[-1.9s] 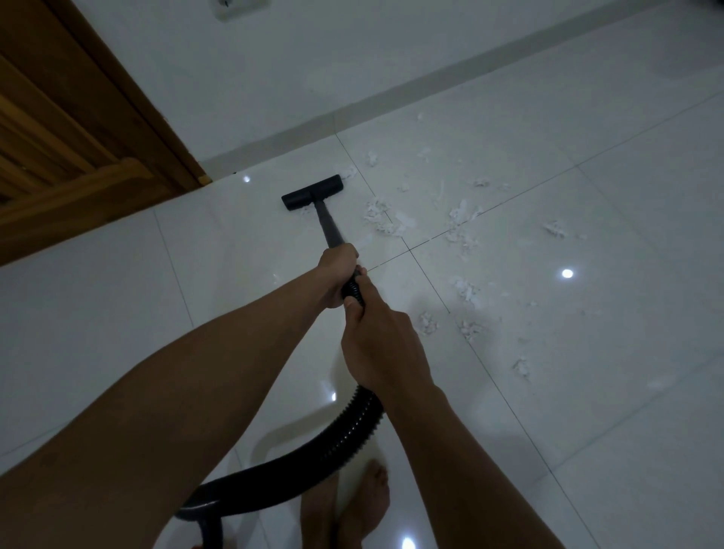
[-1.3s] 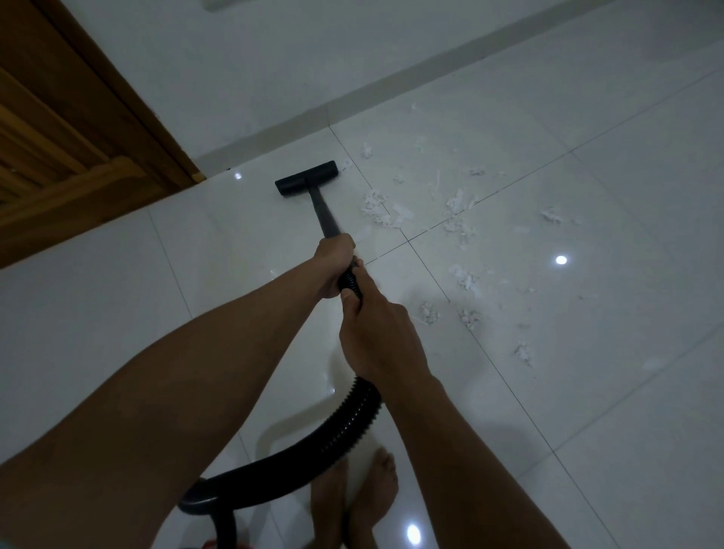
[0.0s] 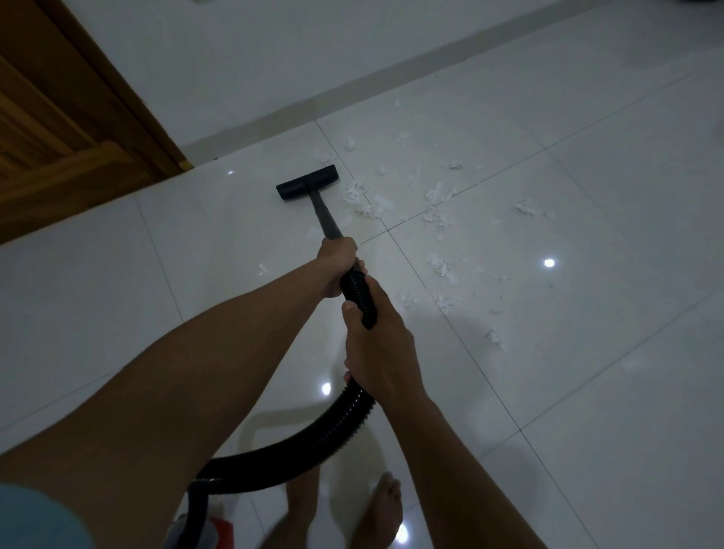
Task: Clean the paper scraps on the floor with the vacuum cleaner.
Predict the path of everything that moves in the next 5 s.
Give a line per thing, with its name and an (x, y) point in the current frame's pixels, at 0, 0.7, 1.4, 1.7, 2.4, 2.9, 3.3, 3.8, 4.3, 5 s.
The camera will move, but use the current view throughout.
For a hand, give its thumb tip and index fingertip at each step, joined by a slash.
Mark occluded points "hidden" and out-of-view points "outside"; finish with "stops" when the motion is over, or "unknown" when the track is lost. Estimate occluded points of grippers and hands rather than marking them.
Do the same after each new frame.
vacuum cleaner with black wand and hose: (353, 283) (368, 293) (409, 353) (410, 386) (448, 426) (486, 454) (508, 480) outside outside outside
left hand: (351, 255)/(351, 249) (363, 266)/(368, 264) (398, 316)/(394, 311) (401, 343)/(401, 338) (430, 375)/(420, 362) (464, 401)/(450, 386) (480, 424)/(461, 403) (485, 479)/(472, 455) (488, 509)/(472, 480) outside/(496, 517)
right hand: (350, 305)/(357, 273) (372, 307)/(379, 274) (424, 392)/(424, 351) (425, 434)/(423, 387) (484, 492)/(480, 432) (535, 527)/(525, 464) outside/(555, 502) outside outside outside

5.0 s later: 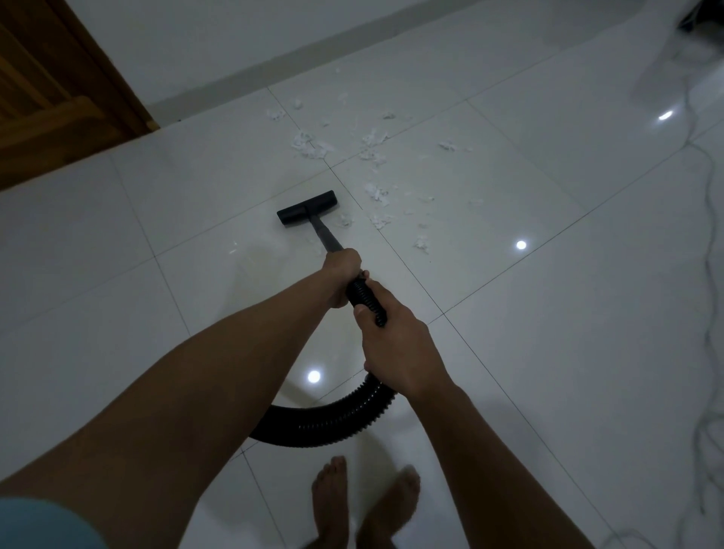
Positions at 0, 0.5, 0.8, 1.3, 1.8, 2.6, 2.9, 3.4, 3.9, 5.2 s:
vacuum cleaner with black wand and hose: (359, 291) (390, 316) (413, 335) (440, 374) (443, 429) (495, 519) outside outside outside (519, 452)
left hand: (355, 265)/(354, 264) (382, 289)/(378, 286) (401, 305)/(393, 300) (424, 336)/(412, 329) (428, 381)/(414, 366) (473, 458)/(460, 437) (491, 496)/(476, 471) (490, 545)/(468, 506) outside (496, 400)/(475, 383)
right hand: (361, 302)/(367, 269) (403, 333)/(404, 296) (435, 356)/(433, 317) (472, 410)/(468, 363) (471, 488)/(470, 433) outside/(535, 540) outside outside outside (560, 508)/(553, 458)

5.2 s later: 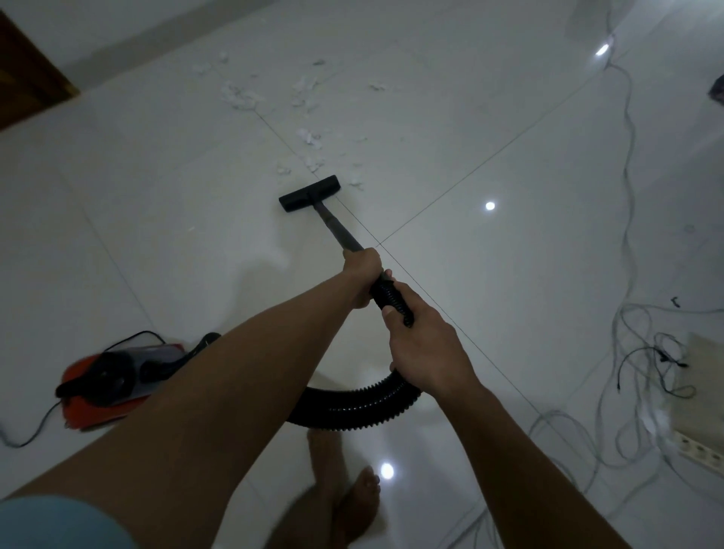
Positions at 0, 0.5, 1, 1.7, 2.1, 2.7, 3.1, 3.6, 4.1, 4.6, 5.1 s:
vacuum cleaner with black wand and hose: (384, 291) (364, 228) (340, 174) (316, 101) (299, 77) (262, 40) (241, 18) (221, 8) outside outside outside
left hand: (374, 260)/(363, 256) (355, 208)/(344, 206) (332, 161)/(323, 163) (307, 98)/(303, 103) (291, 77)/(285, 82) (258, 42)/(256, 50) (241, 23)/(243, 27) (224, 13)/(226, 17) outside outside outside
right hand: (390, 304)/(393, 272) (370, 225)/(372, 202) (340, 158)/(341, 141) (317, 76)/(317, 65) (296, 45)/(296, 37) (254, 2)/outside outside outside outside outside outside

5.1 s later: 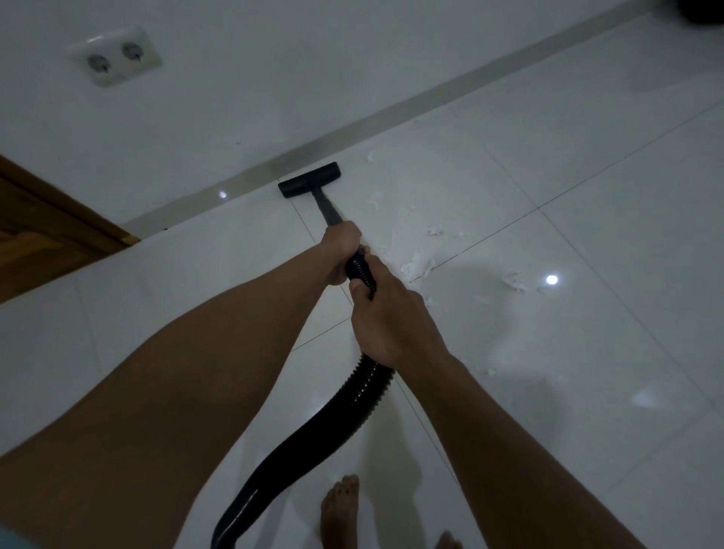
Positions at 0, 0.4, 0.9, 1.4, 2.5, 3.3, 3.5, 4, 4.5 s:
vacuum cleaner with black wand and hose: (356, 267) (390, 286) (441, 325) (475, 345) (529, 412) (590, 495) (618, 530) outside outside
left hand: (354, 242)/(361, 242) (384, 259)/(392, 258) (425, 289)/(431, 288) (457, 306)/(447, 299) (504, 360)/(494, 350) (557, 430)/(550, 416) (576, 457)/(568, 440) (623, 510)/(606, 491) outside
right hand: (357, 277)/(364, 246) (399, 300)/(404, 263) (469, 353)/(463, 306) (520, 381)/(507, 331) (597, 475)/(573, 413) outside/(647, 510) outside outside outside

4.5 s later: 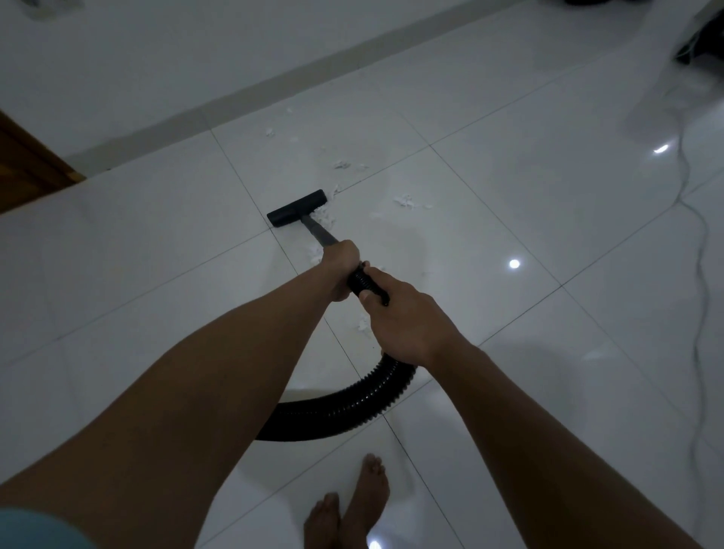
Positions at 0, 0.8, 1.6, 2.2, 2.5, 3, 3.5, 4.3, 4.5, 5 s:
vacuum cleaner with black wand and hose: (360, 281) (370, 322) (415, 378) (439, 427) (448, 468) outside outside outside outside outside
left hand: (355, 257)/(359, 259) (366, 291)/(363, 286) (402, 336)/(389, 324) (418, 377)/(402, 358) (428, 408)/(413, 386) (445, 474)/(429, 445) (480, 543)/(454, 501) outside outside outside
right hand: (369, 286)/(364, 258) (380, 343)/(378, 308) (440, 418)/(432, 369) (477, 491)/(461, 428) outside/(478, 486) outside outside outside outside outside

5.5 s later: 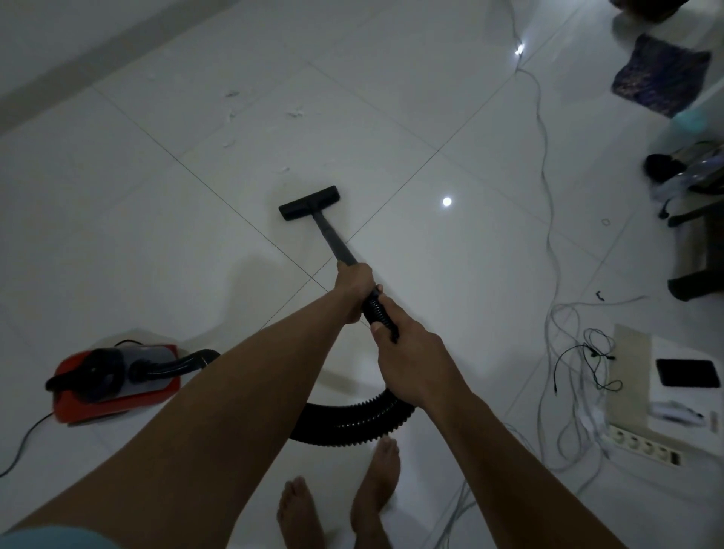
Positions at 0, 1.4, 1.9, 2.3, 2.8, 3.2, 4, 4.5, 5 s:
vacuum cleaner with black wand and hose: (372, 307) (328, 133) (313, 91) (298, 72) (257, 40) (231, 23) outside outside outside
left hand: (365, 278)/(355, 266) (316, 126)/(307, 127) (301, 89)/(293, 94) (286, 71)/(278, 76) (249, 42)/(242, 51) (224, 26)/(218, 34) (169, 4)/(169, 11) outside outside
right hand: (379, 318)/(382, 283) (330, 110)/(327, 96) (315, 63)/(311, 52) (298, 44)/(294, 34) (252, 7)/outside outside outside outside outside

